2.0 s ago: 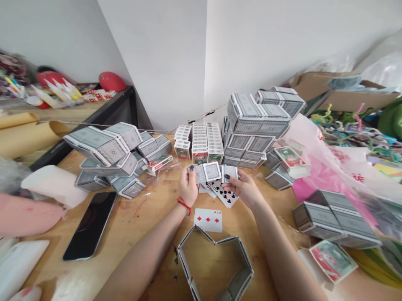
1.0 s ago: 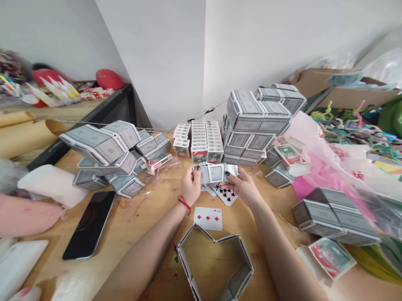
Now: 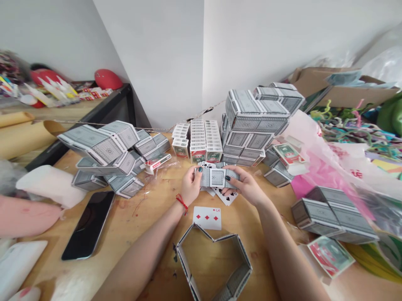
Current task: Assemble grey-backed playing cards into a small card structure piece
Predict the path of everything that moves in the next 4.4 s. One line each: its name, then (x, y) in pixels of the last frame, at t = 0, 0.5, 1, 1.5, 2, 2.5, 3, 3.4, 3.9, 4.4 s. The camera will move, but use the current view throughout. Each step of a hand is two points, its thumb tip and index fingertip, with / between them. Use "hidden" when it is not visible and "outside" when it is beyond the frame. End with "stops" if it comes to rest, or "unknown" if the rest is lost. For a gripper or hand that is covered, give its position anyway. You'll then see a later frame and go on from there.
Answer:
folded grey-backed card: (231, 176) (229, 178) (227, 178) (226, 178) (226, 179) (224, 180) (224, 181) (222, 180) (219, 183) (218, 184)
right hand: (229, 179)/(225, 169) (225, 181)/(221, 171) (223, 181)/(220, 170) (223, 182)/(219, 171) (222, 181)/(219, 172) (218, 184)/(216, 173) (217, 192)/(220, 171) (214, 187)/(219, 171) (211, 191)/(214, 173) (211, 192)/(214, 175)

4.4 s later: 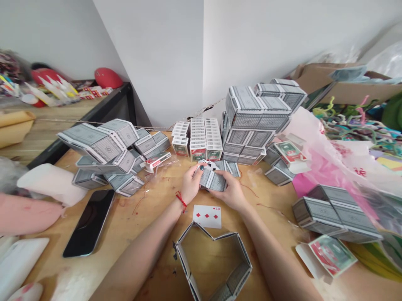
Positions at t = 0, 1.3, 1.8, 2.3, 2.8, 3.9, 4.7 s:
grey-backed folded card piece: (212, 179) (204, 168) (200, 163) (203, 164) (205, 166) (210, 169) (213, 172)
grey-backed spades playing card: (226, 196) (226, 196) (222, 185) (231, 173) (226, 172) (227, 178) (231, 182)
left hand: (204, 169)/(207, 166) (201, 169)/(200, 173) (200, 166)/(200, 168) (201, 167)/(199, 159) (203, 167)/(203, 162) (206, 171)/(204, 162) (208, 174)/(207, 164)
right hand: (211, 190)/(214, 174) (231, 171)/(230, 164) (225, 193)/(230, 182) (231, 175)/(227, 169) (224, 179)/(230, 168) (229, 173)/(223, 167) (233, 175)/(223, 170)

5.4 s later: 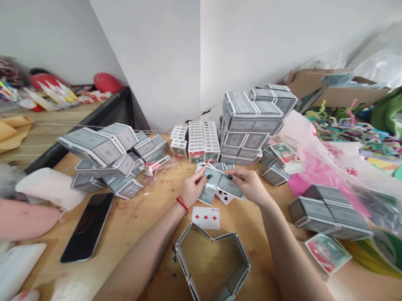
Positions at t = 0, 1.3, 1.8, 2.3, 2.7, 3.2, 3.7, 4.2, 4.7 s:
grey-backed spades playing card: (230, 185) (226, 173) (226, 175) (225, 175) (225, 176) (225, 177) (225, 178) (223, 179) (221, 179)
left hand: (207, 178)/(207, 168) (201, 173)/(198, 164) (206, 176)/(199, 165) (208, 177)/(200, 166) (209, 178)/(201, 166) (211, 179)/(205, 167) (212, 180)/(208, 168) (212, 178)/(211, 173) (209, 181)/(208, 180)
right hand: (231, 178)/(223, 175) (222, 175)/(225, 186) (223, 176)/(226, 188) (222, 177)/(225, 189) (221, 178)/(227, 189) (220, 179)/(225, 194) (219, 180)/(225, 196) (217, 183)/(221, 194) (217, 182)/(219, 182)

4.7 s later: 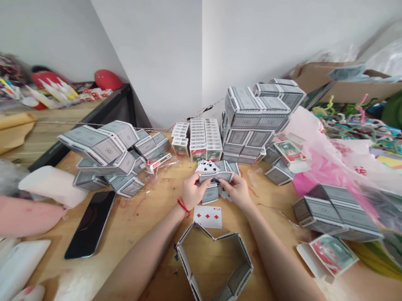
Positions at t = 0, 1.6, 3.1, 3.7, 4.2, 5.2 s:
left hand: (211, 180)/(210, 179) (210, 177)/(212, 174) (212, 176)/(211, 170) (202, 167)/(213, 167) (202, 166)/(214, 168) (205, 168)/(214, 170)
right hand: (220, 180)/(221, 180) (220, 180)/(221, 191) (221, 178)/(217, 182) (222, 176)/(223, 181) unknown

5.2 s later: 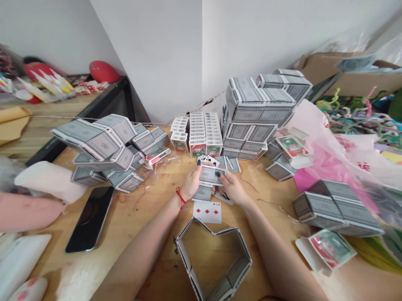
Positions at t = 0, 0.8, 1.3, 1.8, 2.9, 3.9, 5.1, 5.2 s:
grey-backed folded card piece: (210, 175) (208, 170) (203, 167) hidden (204, 167) (205, 169) (210, 175) (210, 176)
folded grey-backed card: (232, 164) (232, 164) (238, 163) (238, 166) (227, 169) (226, 170) (224, 175) (223, 176)
left hand: (204, 164)/(214, 165) (213, 175)/(206, 167) (208, 168)/(201, 165) unknown
right hand: (217, 173)/(217, 178) (229, 169)/(236, 161) (236, 169)/(240, 160) (243, 164)/(241, 169) (230, 167)/(229, 167) (229, 167)/(229, 168) (219, 174)/(218, 170) (219, 174)/(219, 170)

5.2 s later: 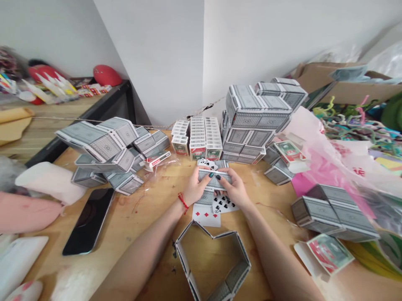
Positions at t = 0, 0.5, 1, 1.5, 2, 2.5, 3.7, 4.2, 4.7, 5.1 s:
left hand: (212, 175)/(209, 171) (210, 175)/(210, 172) (207, 174)/(209, 172) (206, 174)/(208, 171) (195, 163)/(216, 175) (200, 172)/(213, 175) (208, 175)/(213, 176) (208, 176)/(214, 180) stops

